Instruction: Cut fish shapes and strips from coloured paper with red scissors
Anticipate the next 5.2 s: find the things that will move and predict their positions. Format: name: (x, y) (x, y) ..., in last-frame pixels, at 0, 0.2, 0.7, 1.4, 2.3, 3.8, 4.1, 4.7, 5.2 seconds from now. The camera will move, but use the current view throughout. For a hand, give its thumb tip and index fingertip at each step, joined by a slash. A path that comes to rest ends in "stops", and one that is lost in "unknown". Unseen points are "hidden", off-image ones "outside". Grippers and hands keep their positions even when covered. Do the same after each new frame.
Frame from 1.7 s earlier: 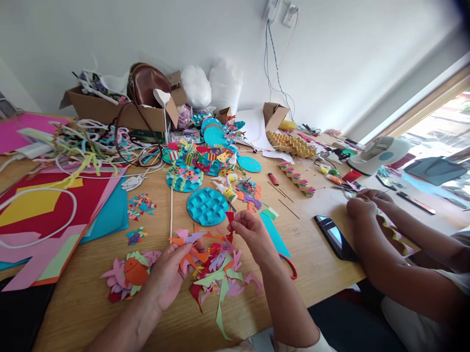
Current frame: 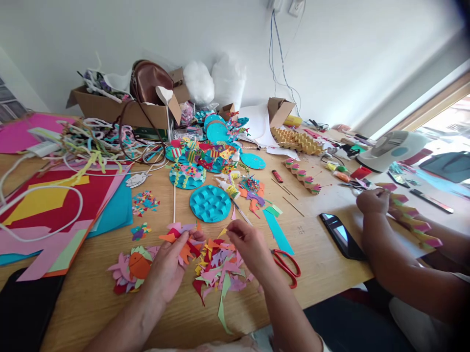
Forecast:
bunch of coloured paper scraps: (184, 242) (187, 242) (192, 245) (179, 235) (175, 232) (192, 246) (180, 236) (165, 235) (169, 235)
left hand: (194, 232)/(197, 229) (195, 231)/(199, 229) (203, 238)/(206, 238) (187, 227)/(192, 223) (176, 223)/(180, 217) (199, 237)/(203, 232) (191, 234)/(190, 227) (172, 230)/(172, 219) (175, 232)/(175, 223)
right hand: (229, 232)/(225, 234) (241, 221)/(240, 223) (231, 212)/(231, 214) (231, 247)/(229, 254) (193, 254)/(192, 265) (212, 242)/(193, 236) (218, 226)/(211, 225) (203, 239)/(201, 238) (206, 239)/(202, 239)

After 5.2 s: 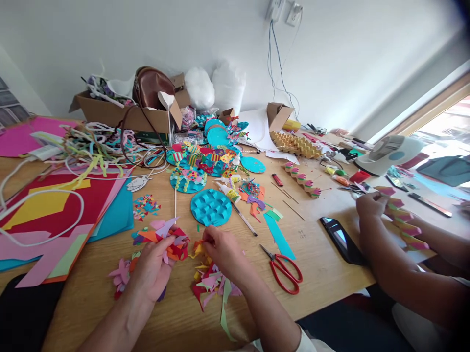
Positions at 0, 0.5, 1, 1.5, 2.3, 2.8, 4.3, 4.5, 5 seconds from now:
bunch of coloured paper scraps: (170, 241) (181, 247) (182, 246) (190, 251) (176, 246) (177, 247) stops
pink and green paper scraps: (220, 283) (220, 283) (220, 283) (220, 283) (220, 283) (223, 279) (221, 270) (225, 265) (234, 255)
left hand: (177, 237)/(177, 228) (192, 243)/(194, 236) (193, 239)/(193, 234) (199, 248)/(200, 246) (190, 237)/(190, 236) (184, 238)/(187, 234) (187, 244)/(189, 238) stops
right hand: (208, 244)/(203, 244) (210, 241)/(213, 231) (218, 242)/(217, 229) (202, 242)/(202, 227) (231, 246)/(223, 243) (223, 286)/(213, 272) (225, 279)/(222, 254) (233, 261)/(227, 260) (237, 254)/(233, 258)

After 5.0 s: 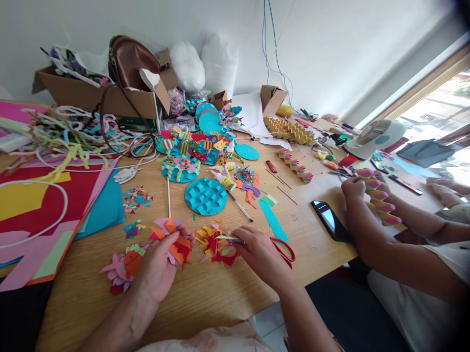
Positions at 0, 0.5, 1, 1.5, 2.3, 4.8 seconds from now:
bunch of coloured paper scraps: (174, 241) (186, 243) (191, 242) (188, 247) (170, 239) (195, 250)
pink and green paper scraps: (232, 242) (223, 232) (199, 239) (182, 238) hidden hidden
large orange paper scrap: (250, 197) (250, 197) (250, 197) (250, 197) (250, 197) (247, 186)
left hand: (180, 233)/(184, 225) (188, 228)/(196, 223) (201, 239)/(202, 234) (194, 239)/(189, 236) (176, 234)/(173, 219) (199, 246)/(194, 245)
right hand: (235, 240)/(231, 244) (221, 237)/(220, 241) (199, 259)/(187, 244) (225, 236)/(220, 234) (204, 241)/(199, 237) (248, 187)/(248, 183)

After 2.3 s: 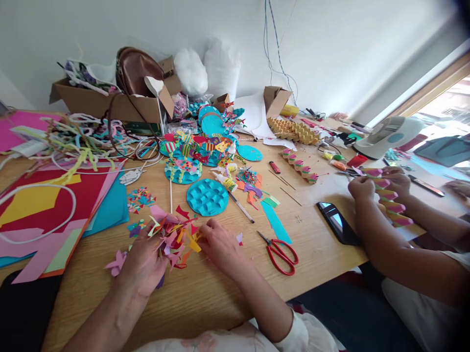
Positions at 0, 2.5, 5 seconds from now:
bunch of coloured paper scraps: (169, 238) (193, 249) (190, 236)
large orange paper scrap: (252, 198) (249, 187) (191, 213)
left hand: (175, 233)/(173, 218) (198, 245)/(193, 244) (187, 232)/(189, 229)
right hand: (204, 242)/(200, 237) (249, 189)/(250, 185) (199, 246)/(187, 239)

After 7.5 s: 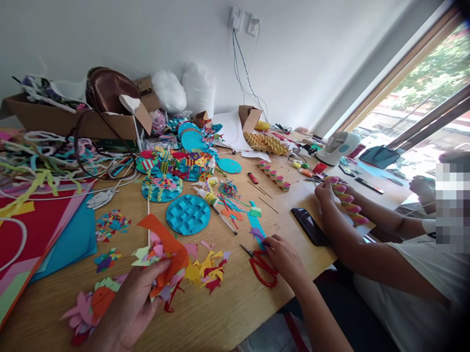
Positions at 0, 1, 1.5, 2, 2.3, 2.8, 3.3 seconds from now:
bunch of coloured paper scraps: (163, 261) (277, 225) (277, 229) (274, 231) (279, 230) stops
large orange paper scrap: (168, 248) (275, 219) (275, 222) (273, 225) (279, 233) stops
left hand: (170, 263)/(168, 254) (277, 217)/(278, 216) (280, 221)/(280, 219) (269, 229)/(266, 223) (256, 238)/(255, 230) (249, 288)/(252, 293) unknown
right hand: (267, 244)/(262, 247) (284, 234)/(283, 226) (278, 235)/(277, 229) (278, 236)/(277, 230) (287, 234)/(285, 226) (234, 219)/(234, 214) (234, 218)/(235, 213)

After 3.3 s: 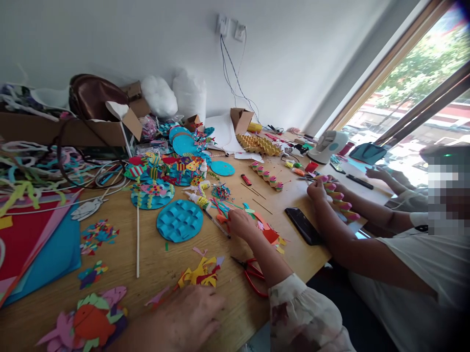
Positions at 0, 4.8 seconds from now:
right hand: (227, 221)/(228, 215) (155, 331)/(146, 304)

